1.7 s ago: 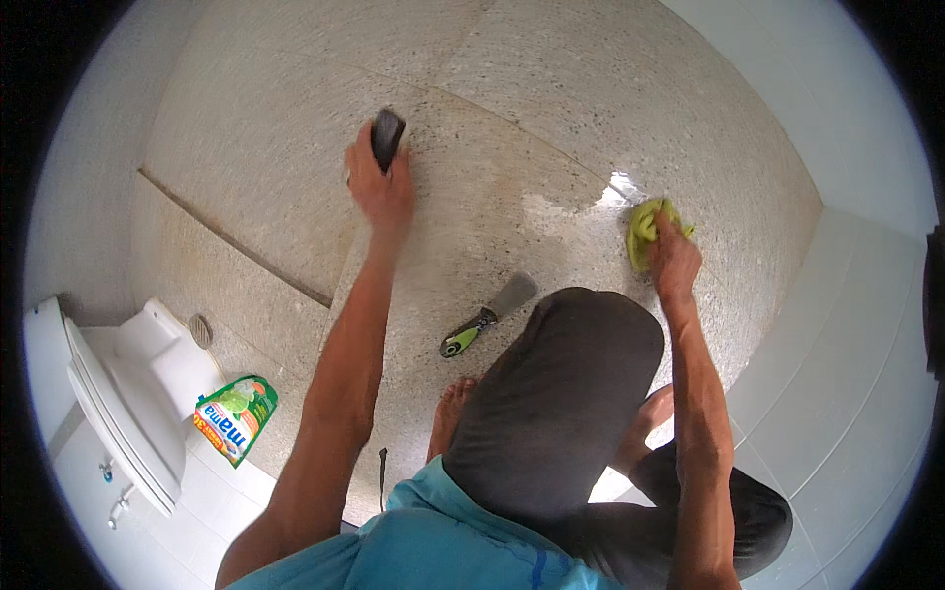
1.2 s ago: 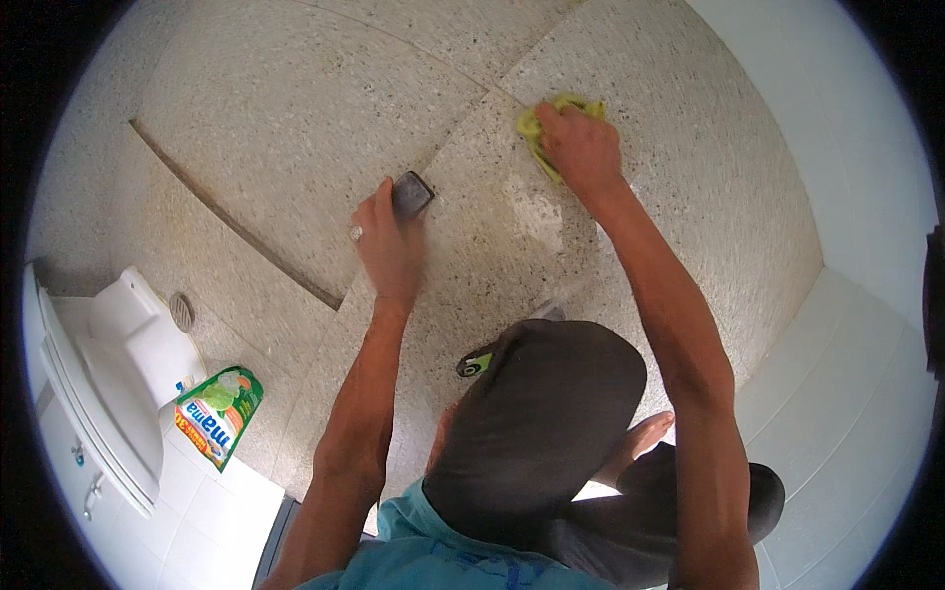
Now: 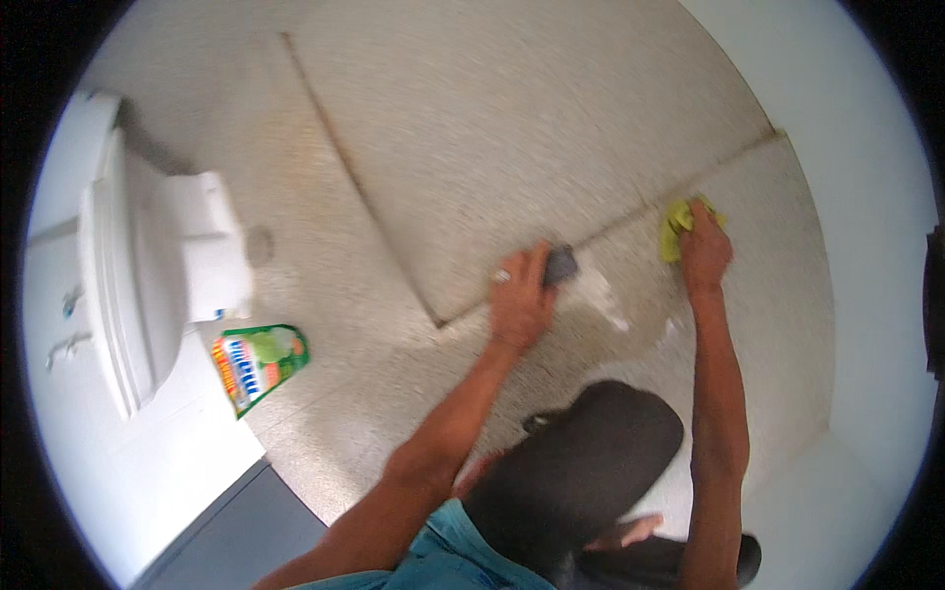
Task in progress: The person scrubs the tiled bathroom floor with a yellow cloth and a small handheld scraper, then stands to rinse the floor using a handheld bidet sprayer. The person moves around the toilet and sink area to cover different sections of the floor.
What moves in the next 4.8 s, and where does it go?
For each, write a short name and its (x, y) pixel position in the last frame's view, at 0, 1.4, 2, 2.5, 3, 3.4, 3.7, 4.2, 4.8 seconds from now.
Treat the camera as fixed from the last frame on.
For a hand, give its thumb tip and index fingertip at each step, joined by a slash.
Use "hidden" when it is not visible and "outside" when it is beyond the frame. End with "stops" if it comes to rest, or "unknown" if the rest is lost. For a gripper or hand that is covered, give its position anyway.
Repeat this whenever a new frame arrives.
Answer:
yellow-green cloth: (684, 227) (726, 244) (451, 304) (442, 324) (474, 286) (624, 211) (606, 217) (714, 193) (592, 255)
dark rectangular scrubbing block: (557, 265) (410, 295) (394, 305) (395, 304) (386, 314) stops
left hand: (549, 290)/(542, 244) (428, 306)/(397, 286) (403, 320)/(373, 298) (404, 319)/(373, 298) (397, 327)/(366, 305) (401, 322)/(370, 299) stops
right hand: (687, 227)/(692, 203) (716, 257)/(717, 233) (471, 326)/(454, 318) (460, 346)/(445, 338) (500, 311)/(482, 297) (637, 213)/(626, 206) (616, 235)/(600, 224) (699, 212)/(704, 198) (586, 270)/(582, 251)

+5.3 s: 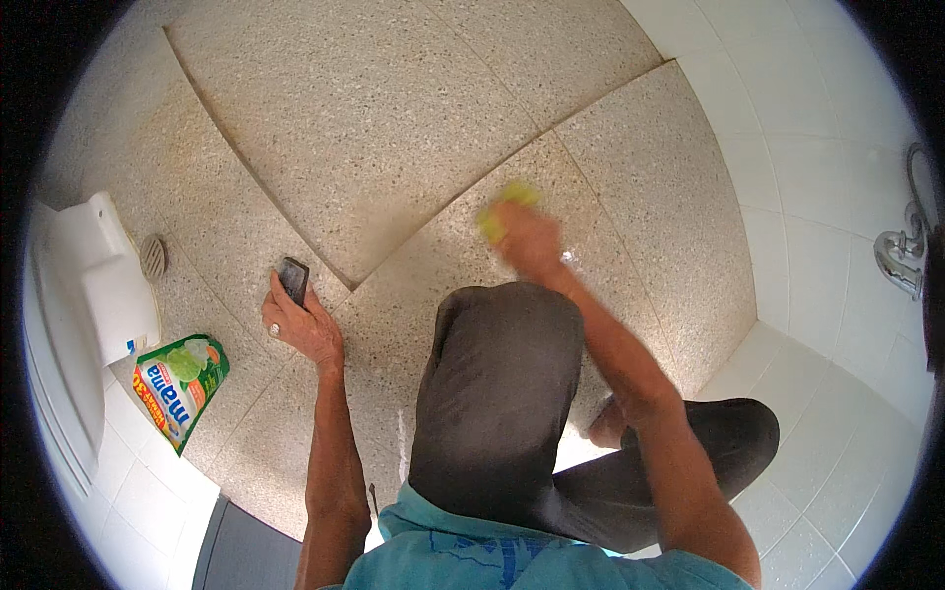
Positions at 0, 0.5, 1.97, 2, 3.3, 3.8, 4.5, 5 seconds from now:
yellow-green cloth: (508, 209) (646, 146) (675, 207) (678, 206) (597, 188) (575, 249) (526, 344) (496, 343)
dark rectangular scrubbing block: (292, 280) (292, 283) (292, 282) (290, 283) (289, 285) (287, 278) (400, 352) (381, 352)
left hand: (308, 286)/(273, 275) (305, 289)/(272, 275) (305, 288)/(271, 277) (305, 288)/(270, 277) (303, 294)/(269, 280) (305, 287)/(270, 276) (405, 375)/(374, 344) outside
right hand: (494, 229)/(493, 208) (642, 161)/(656, 139) (683, 195)/(676, 181) (690, 193)/(680, 180) (590, 203)/(592, 178) (595, 232)/(583, 211) (560, 343)/(530, 319) (685, 408)/(681, 404)

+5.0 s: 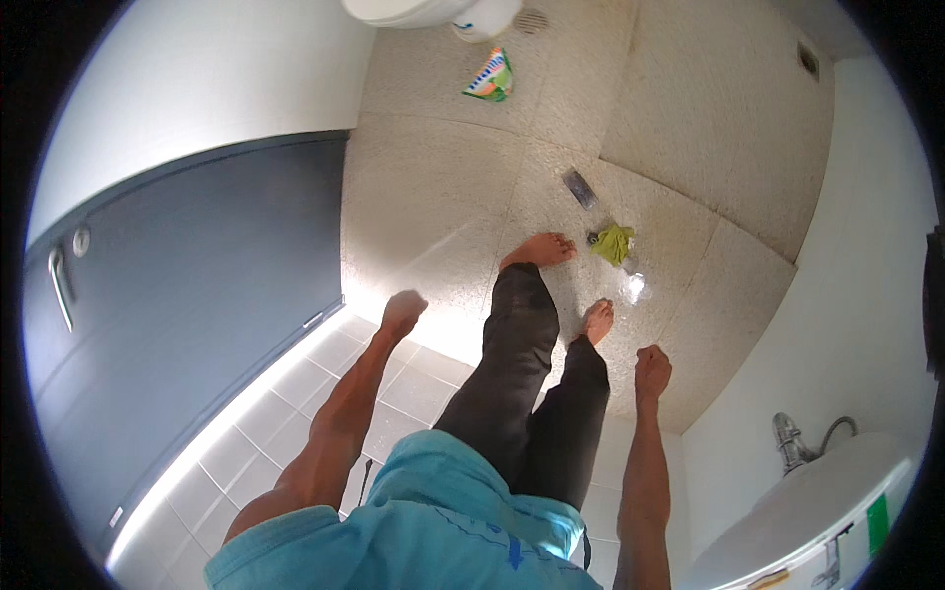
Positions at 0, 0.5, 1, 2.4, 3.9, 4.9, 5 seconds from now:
white handheld bidet sprayer: hidden hidden hidden outside outside (171, 32) (161, 42)
left hand: (422, 303)/(416, 308) (441, 407)/(441, 405) (421, 391)/(424, 390) (279, 151)/(285, 150) outside unknown
right hand: (644, 352)/(642, 352) (664, 346)/(661, 335) (669, 352)/(671, 357) (571, 95)/(563, 100) (481, 231)/(476, 225) (202, 32)/(196, 17) (193, 41)/(190, 33)

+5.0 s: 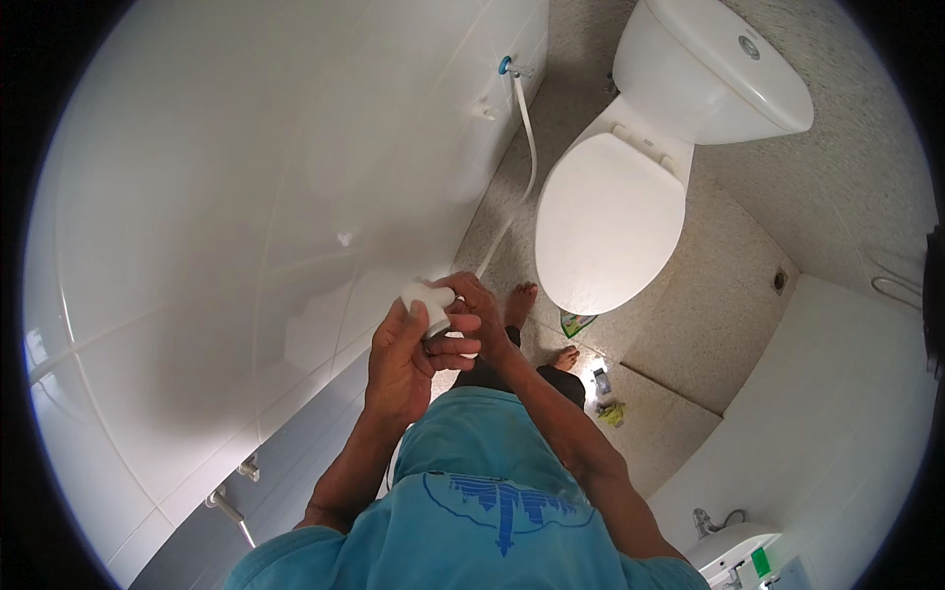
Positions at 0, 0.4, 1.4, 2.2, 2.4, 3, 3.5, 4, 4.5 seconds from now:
white handheld bidet sprayer: (428, 307) (446, 274) (519, 352) (481, 223) (485, 192) (484, 164) (496, 167) (493, 171) (479, 208)
left hand: (419, 299)/(441, 288) (422, 297)/(419, 286) (484, 392)/(521, 326) (474, 232)/(483, 240) (479, 200)/(488, 206) (478, 176)/(484, 174) (490, 178)/(496, 180) (489, 181)/(490, 179) (481, 212)/(482, 217)
right hand: (450, 307)/(439, 284) (462, 300)/(446, 308) (481, 357)/(477, 327) (604, 413)/(601, 407) (604, 411)/(600, 405) (599, 407)/(594, 401) (599, 403)/(595, 395) stops

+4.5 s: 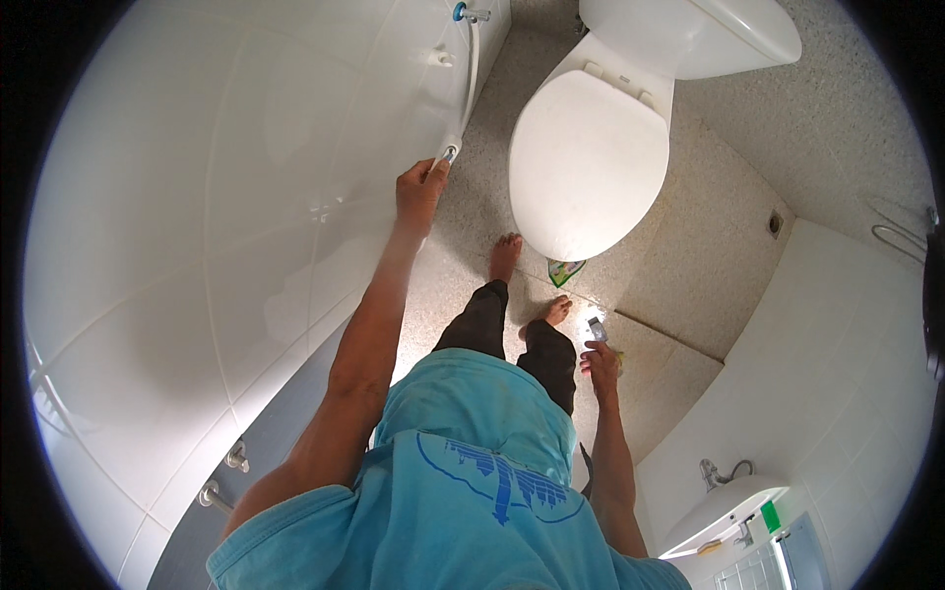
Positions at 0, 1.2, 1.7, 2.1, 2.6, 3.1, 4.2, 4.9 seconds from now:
white handheld bidet sprayer: (444, 158) (464, 176) (471, 186) (481, 207) (473, 249) (466, 277) (493, 296) (520, 304)
left hand: (446, 162)/(449, 167) (465, 173)/(462, 188) (469, 181)/(465, 195) (477, 205)/(473, 217) (466, 257)/(462, 246) (463, 287)/(454, 272) (487, 305)/(484, 287) (512, 311)/(513, 294)
right hand: (591, 353)/(585, 344) (587, 351)/(582, 343) (585, 348)/(580, 340) (583, 353)/(577, 344) (573, 364)/(570, 355) (572, 391)/(568, 382) (555, 388)/(551, 379) (543, 388)/(541, 379)

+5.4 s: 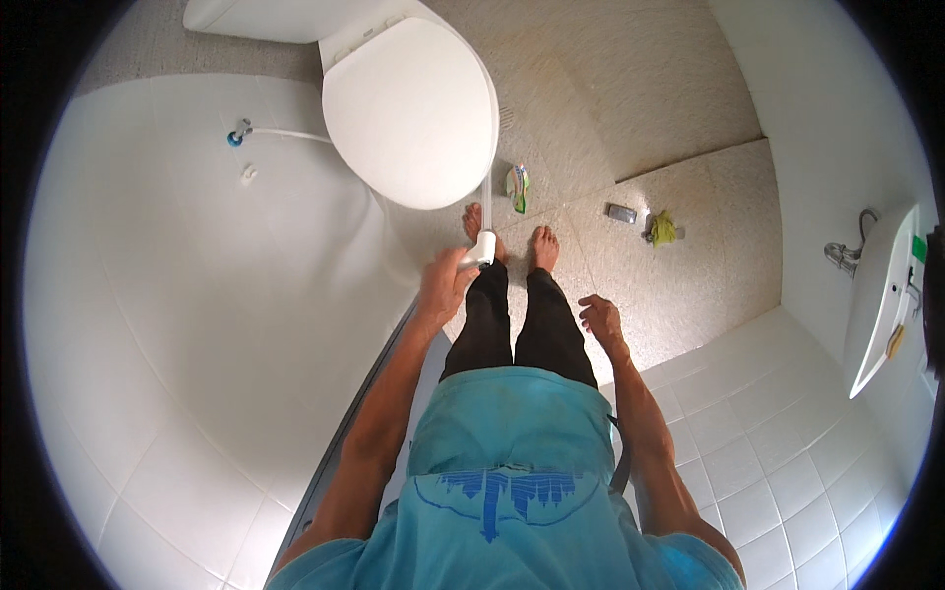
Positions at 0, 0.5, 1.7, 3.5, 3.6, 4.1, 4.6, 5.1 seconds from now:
white handheld bidet sprayer: (480, 251) (497, 237) (536, 208) (589, 118) (590, 120) (581, 134) (593, 161) (613, 193)
left hand: (477, 270)/(467, 252) (496, 255)/(484, 238) (509, 233)/(511, 199) (407, 334)/(407, 327) (407, 336)/(407, 328) (405, 335)/(407, 329) (405, 332)/(407, 326) (407, 328)/(407, 320)
right hand: (586, 311)/(580, 303) (587, 313)/(582, 304) (541, 223)/(525, 212) (600, 128)/(571, 113) (596, 133)/(571, 115) (591, 144)/(563, 132) (610, 164)/(579, 154) (621, 201)/(600, 185)

